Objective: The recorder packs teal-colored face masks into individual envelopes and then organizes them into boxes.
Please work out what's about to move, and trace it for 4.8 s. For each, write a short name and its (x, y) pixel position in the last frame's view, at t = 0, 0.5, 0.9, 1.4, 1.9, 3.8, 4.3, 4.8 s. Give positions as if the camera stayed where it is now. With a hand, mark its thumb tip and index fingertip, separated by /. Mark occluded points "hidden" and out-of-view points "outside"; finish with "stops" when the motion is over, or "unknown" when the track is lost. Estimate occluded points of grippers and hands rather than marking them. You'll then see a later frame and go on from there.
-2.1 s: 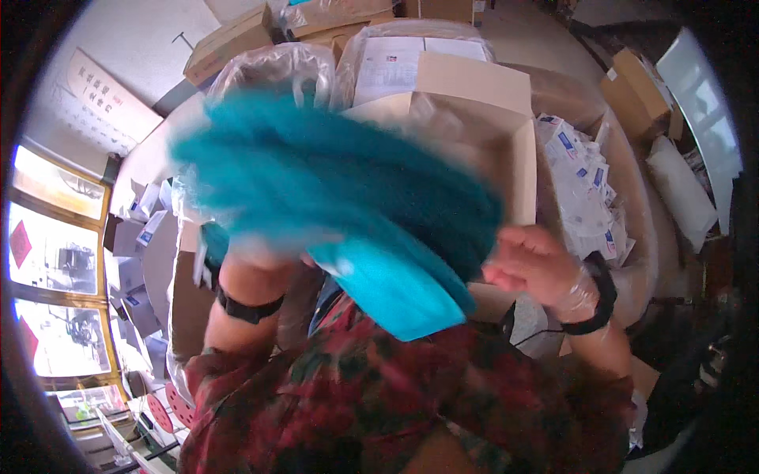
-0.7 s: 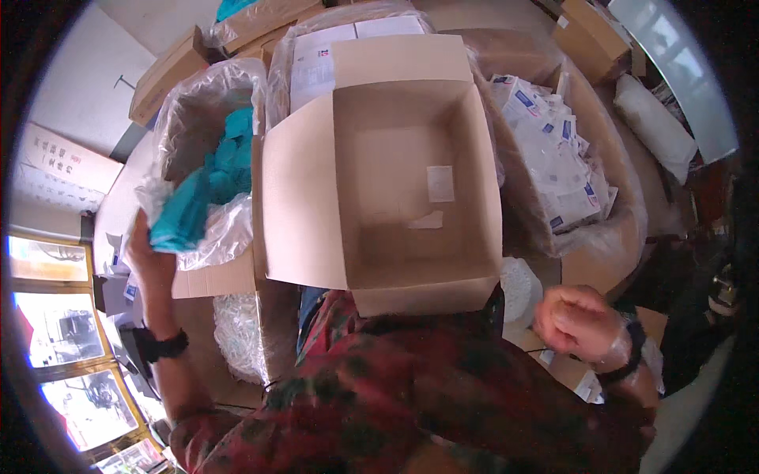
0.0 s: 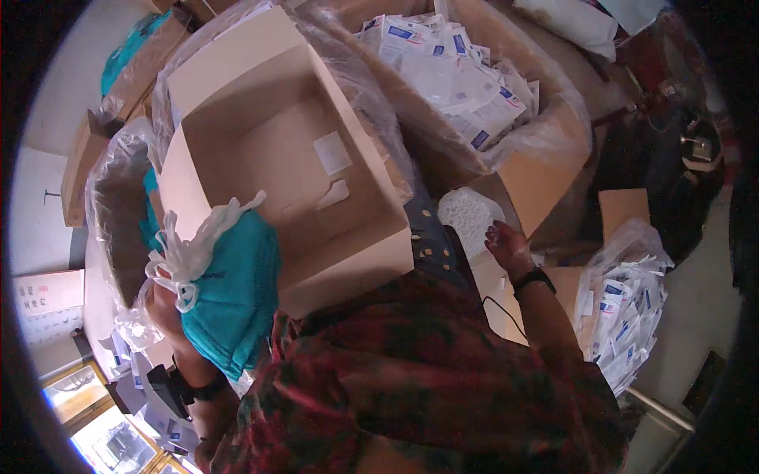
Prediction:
stack of teal face masks: (231, 290) (263, 295) (261, 302) (226, 215) (228, 231) (151, 338) (169, 238) (266, 278)
bundle of white elastic straps: hidden hidden hidden hidden hidden (501, 184) (232, 234) (280, 354)
left hand: (167, 262)/(180, 241) (222, 279)/(210, 264) (230, 292)/(205, 270) (257, 295)/(196, 224) (223, 286)/(222, 264) (179, 388)/(164, 381) (202, 301)/(164, 292) (278, 327)/(261, 288)
right hand: (500, 227)/(493, 221) (487, 211)/(478, 209) (306, 275)/(227, 247) (218, 202)/(208, 161) (203, 165)/(198, 176) (480, 235)/(493, 243) (223, 274)/(216, 259) (302, 401)/(274, 407)

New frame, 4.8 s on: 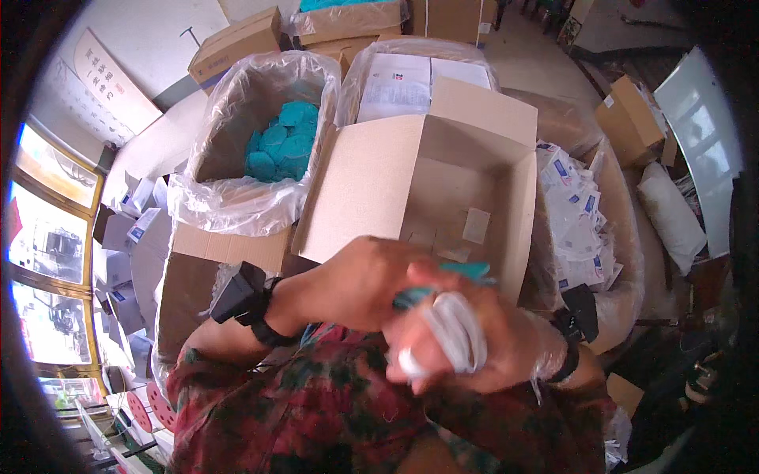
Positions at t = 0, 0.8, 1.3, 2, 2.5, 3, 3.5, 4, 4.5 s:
stack of teal face masks: (441, 280) (414, 220) (421, 200) (460, 275) (293, 250) (412, 190) (410, 257) (407, 357) (403, 197)
bundle of white elastic straps: (448, 335) (456, 246) (466, 239) (423, 354) (613, 342) (474, 232) (488, 272) (507, 421) (503, 238)
left hand: (412, 317)/(434, 283) (374, 274)/(370, 242) (377, 239)/(380, 237) (413, 313)/(420, 286) (273, 292)/(277, 269) (369, 250)/(374, 219) (392, 280)/(403, 243) (339, 386)/(344, 370) (397, 226)/(380, 206)
right hand: (425, 379)/(403, 372) (427, 266)/(416, 240) (449, 251)/(436, 237) (414, 389)/(391, 378) (594, 400)/(585, 386) (462, 229)/(447, 215) (441, 322)/(443, 258) (510, 451)/(485, 413) (492, 252)/(483, 230)

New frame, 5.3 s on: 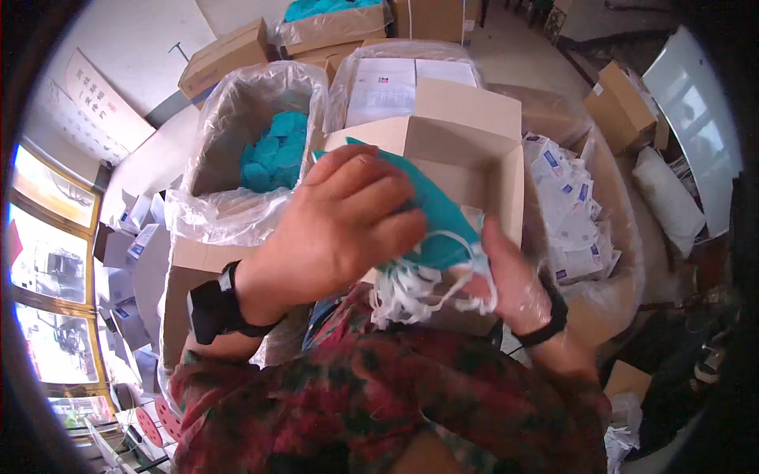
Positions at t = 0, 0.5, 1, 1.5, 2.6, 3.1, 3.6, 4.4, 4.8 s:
stack of teal face masks: (415, 211) (411, 294) (368, 331) (376, 208) (383, 223) (422, 327) (347, 225) (393, 246) (421, 339)
bundle of white elastic straps: (477, 278) (486, 299) (522, 405) (461, 236) (464, 267) (460, 385) (526, 281) (478, 278) (454, 411)
left hand: (394, 250)/(422, 228) (406, 309)/(438, 268) (313, 337)/(326, 321) (341, 254)/(349, 218) (361, 256)/(366, 226) (395, 351)/(405, 330) (313, 269)/(312, 248) (367, 278)/(378, 242) (385, 371)/(393, 352)
right hand: (470, 222)/(443, 224) (443, 359)/(445, 302) (526, 422)/(507, 403) (457, 242)/(445, 225) (439, 294)/(434, 267) (469, 429)/(428, 398) (516, 311)/(505, 283) (437, 328)/(433, 277) (454, 453)/(420, 435)

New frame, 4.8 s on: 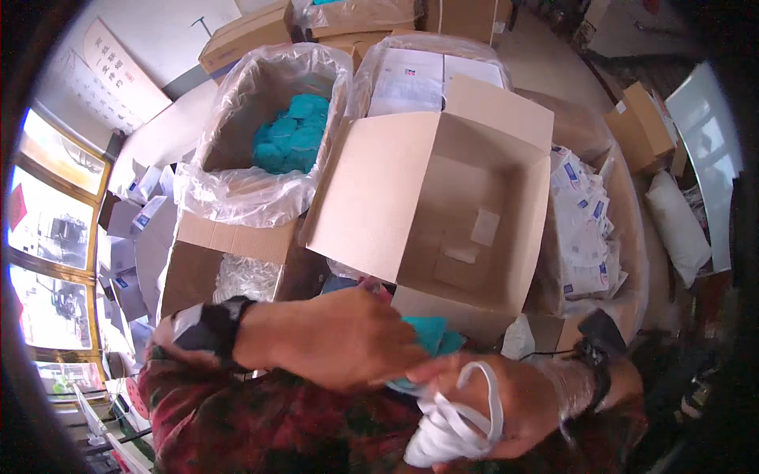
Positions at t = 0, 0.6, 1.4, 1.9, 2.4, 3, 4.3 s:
stack of teal face masks: (429, 344) (324, 284) (299, 126) stops
bundle of white elastic straps: (457, 421) (566, 332) (490, 255) (434, 242) (219, 265) hidden hidden
empty open cardboard box: (468, 211) (468, 211) (468, 211) (468, 211) (468, 211) (436, 197) (99, 237)
left hand: (388, 372)/(399, 354) (287, 294)/(290, 259) (375, 186)/(376, 166) (413, 264)/(433, 203) (216, 273)/(209, 239) (393, 275)/(403, 232) (265, 184)/(255, 173)
right hand: (451, 463)/(420, 443) (572, 361)/(551, 340) (489, 240)/(471, 238) (417, 287)/(410, 237) (436, 309)/(426, 273) (449, 298)/(441, 291) (461, 263)/(459, 251)

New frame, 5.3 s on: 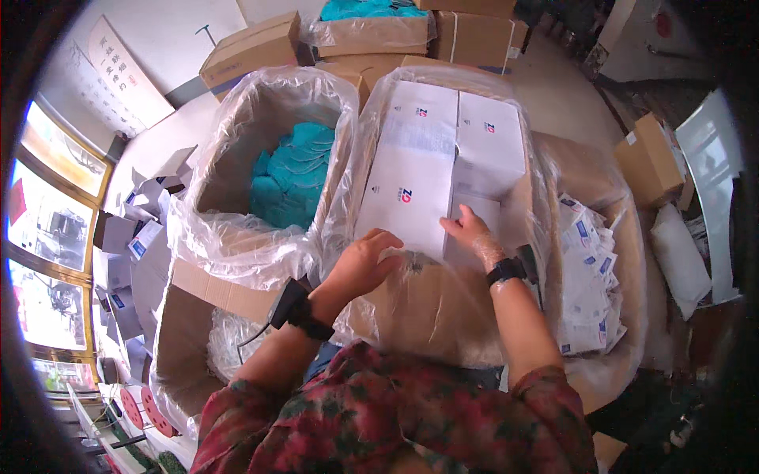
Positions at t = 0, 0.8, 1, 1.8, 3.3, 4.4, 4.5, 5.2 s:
white box of packaged masks: (407, 199) (434, 184) (461, 176) (436, 330) (440, 337) (443, 337) (444, 335) (445, 329)
left hand: (397, 259)/(396, 246) (434, 205)/(410, 182) (453, 223)/(428, 184) (464, 334)/(491, 299) (350, 352)/(322, 336) (455, 335)/(472, 307) (468, 333)/(491, 307) (497, 349)/(512, 336)
right hand: (440, 224)/(458, 211) (477, 214)/(476, 200) (524, 214)/(520, 190) (482, 343)/(499, 309) (513, 241)/(519, 212) (491, 311)/(504, 278) (490, 311)/(504, 278) (504, 327)/(506, 298)

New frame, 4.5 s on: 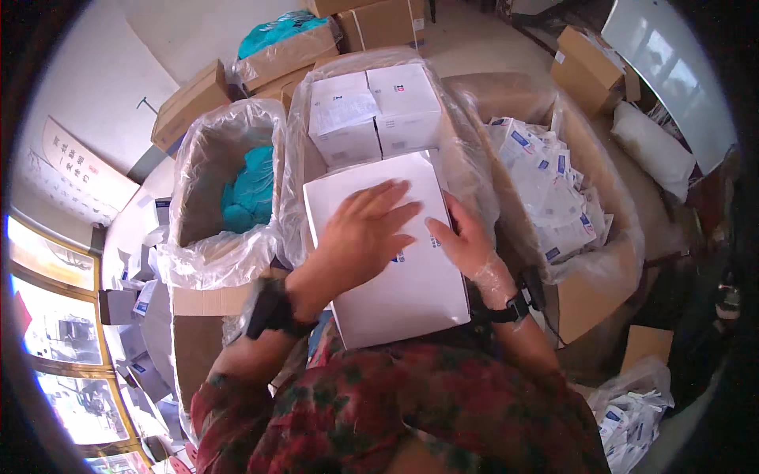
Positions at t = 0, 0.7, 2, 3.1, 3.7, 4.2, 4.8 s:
white box of packaged masks: (388, 249) (390, 249) (390, 251) (402, 238) (406, 235) (408, 236) (404, 208)
left hand: (409, 239)/(416, 205) (454, 254)/(463, 235) (317, 261)/(302, 230) (353, 252)/(335, 227) (377, 166)/(373, 134) (374, 160)/(367, 165) (365, 131)/(362, 138)
right hand: (433, 221)/(437, 191) (460, 236)/(452, 211) (460, 228)/(454, 208) (416, 104)/(417, 69) (402, 115)/(400, 95) (402, 153)/(407, 146) (415, 274)/(399, 245)

